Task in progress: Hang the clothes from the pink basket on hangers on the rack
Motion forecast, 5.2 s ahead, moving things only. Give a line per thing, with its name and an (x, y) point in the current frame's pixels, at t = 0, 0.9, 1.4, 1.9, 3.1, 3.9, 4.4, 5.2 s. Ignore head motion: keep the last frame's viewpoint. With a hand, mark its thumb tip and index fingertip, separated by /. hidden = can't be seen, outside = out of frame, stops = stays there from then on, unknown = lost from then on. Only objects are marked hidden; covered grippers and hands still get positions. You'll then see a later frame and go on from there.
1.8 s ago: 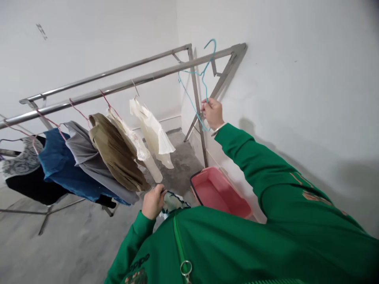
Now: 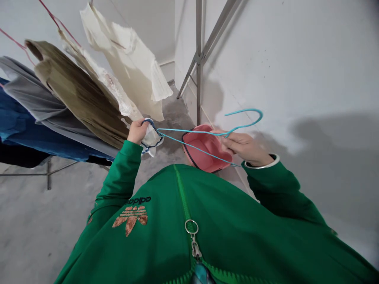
turquoise hanger: (207, 134) (185, 118) (180, 114) (159, 117) (163, 119) (165, 118) (161, 118) (163, 115)
white top with navy trim: (152, 137) (170, 143) (156, 144) (156, 145) (165, 139) (167, 140) (164, 133) (180, 138)
left hand: (149, 121)/(151, 123) (160, 126)/(161, 125) (150, 124)/(150, 126) (136, 129)/(136, 131) (137, 130)/(137, 132) (140, 130)/(140, 131) (138, 129)/(137, 129) (129, 125)/(132, 126)
right hand: (221, 140)/(223, 150) (191, 133)/(189, 128) (175, 146)/(165, 141) (187, 138)/(184, 136) (201, 127)/(200, 130) (200, 123)/(200, 126) (196, 127)/(193, 126) (207, 119)/(203, 120)

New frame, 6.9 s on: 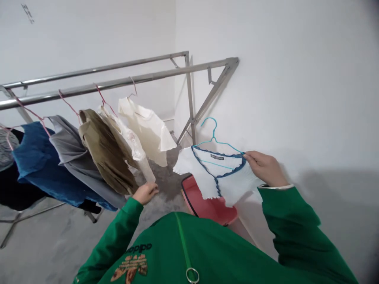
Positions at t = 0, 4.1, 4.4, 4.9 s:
turquoise hanger: (214, 145) (158, 101) stops
white top with navy trim: (218, 174) (157, 134) stops
white lace top: (133, 146) (133, 146) (133, 146) (124, 143)
olive brown garment: (108, 154) (108, 154) (108, 154) (117, 162)
grey garment on a pink hanger: (80, 162) (80, 162) (82, 157) (116, 159)
blue garment on a pink hanger: (44, 167) (44, 167) (68, 175) (106, 161)
black patterned garment on a purple hanger: (15, 181) (38, 180) (67, 175) (109, 157)
light pink plastic hanger: (71, 108) (71, 108) (71, 108) (101, 104)
left hand: (157, 191)/(157, 191) (28, 134)/(22, 125) (67, 127)/(64, 115) (110, 114)/(108, 100)

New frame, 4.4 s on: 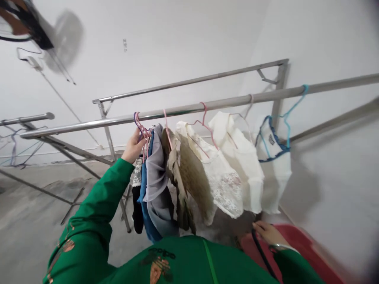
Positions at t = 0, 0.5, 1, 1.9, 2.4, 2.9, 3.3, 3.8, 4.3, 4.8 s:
turquoise hanger: (284, 122) (284, 122) (284, 122) (281, 127) (311, 131) (315, 134) (309, 132) (287, 130) (272, 133) (260, 126)
white top with navy trim: (274, 170) (274, 170) (282, 178) (303, 185) (356, 194) outside outside outside outside outside
cream short-sleeved top: (242, 158) (242, 158) (260, 155) (303, 169) stops
white lace top: (212, 174) (207, 170) (245, 177) (349, 196) stops
olive brown garment: (179, 181) (218, 218) (265, 227) hidden hidden hidden hidden hidden hidden hidden
grey garment on a pink hanger: (157, 177) (195, 192) (238, 201) hidden hidden hidden hidden hidden hidden hidden
blue garment on a pink hanger: (147, 201) (192, 197) (240, 201) outside stops
black patterned garment on a purple hanger: (137, 193) (180, 180) (215, 182) (250, 177) stops
pale beige hanger: (243, 118) (243, 118) (245, 105) (266, 111) stops
thin pink hanger: (203, 126) (198, 122) (232, 108) (271, 118) stops
light pink plastic hanger: (168, 133) (193, 121) (227, 108) (304, 125) stops
left hand: (148, 140)/(145, 126) (196, 130)/(195, 114) (236, 121)/(229, 103) (321, 183)/(317, 179) (359, 214)/(367, 212) outside (365, 207)/(375, 205) (357, 203)/(356, 198) outside (355, 222)/(363, 214)
right hand: (251, 224)/(256, 232) (280, 209)/(281, 218) (270, 154)/(277, 136) (311, 197)/(304, 201) unknown

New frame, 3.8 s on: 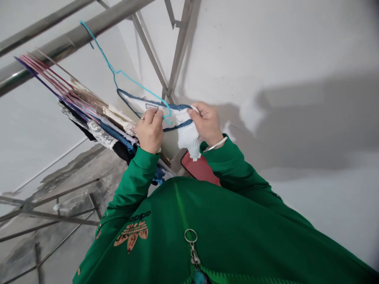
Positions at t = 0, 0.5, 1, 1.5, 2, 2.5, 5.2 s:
turquoise hanger: (131, 81) (120, 90) stops
white top with navy trim: (178, 126) (208, 147) (229, 162) (195, 167) stops
left hand: (160, 117)/(164, 113) (154, 123)/(160, 118) (154, 130)/(158, 123) (131, 129)/(132, 131) (110, 126)/(97, 111) (121, 132)/(112, 141) (163, 166)/(167, 158)

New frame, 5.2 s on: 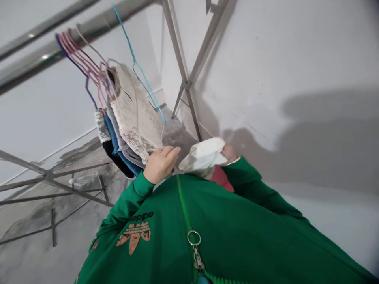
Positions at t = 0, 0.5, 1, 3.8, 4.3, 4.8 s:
white lace top: (135, 118) (135, 118) (135, 118) hidden (200, 159) (200, 159)
olive brown garment: (164, 156) (164, 156) (164, 156) (164, 156) (164, 156) (132, 110)
left hand: (175, 156)/(179, 149) (117, 138)/(118, 127) (116, 122)/(120, 113) (118, 153)/(120, 146) (115, 132)/(119, 120) (125, 117)/(110, 94)

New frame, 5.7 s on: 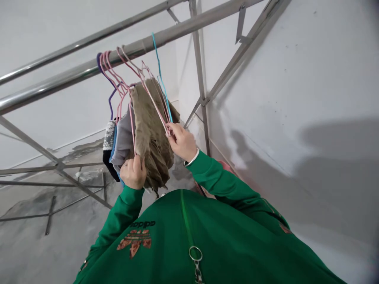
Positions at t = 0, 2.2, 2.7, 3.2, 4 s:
olive brown garment: (151, 138) hidden (255, 156) (240, 164) (208, 180)
pale beige hanger: (151, 95) (142, 97) (152, 111) (152, 121) (139, 97)
thin pink hanger: (155, 91) (148, 94) (159, 112) (162, 115) (144, 110)
light pink plastic hanger: (130, 114) (138, 134) stops
left hand: (142, 158)/(138, 155) (151, 157)/(142, 139) (169, 155)/(159, 136) (171, 168)/(153, 146) (149, 167)/(153, 151)

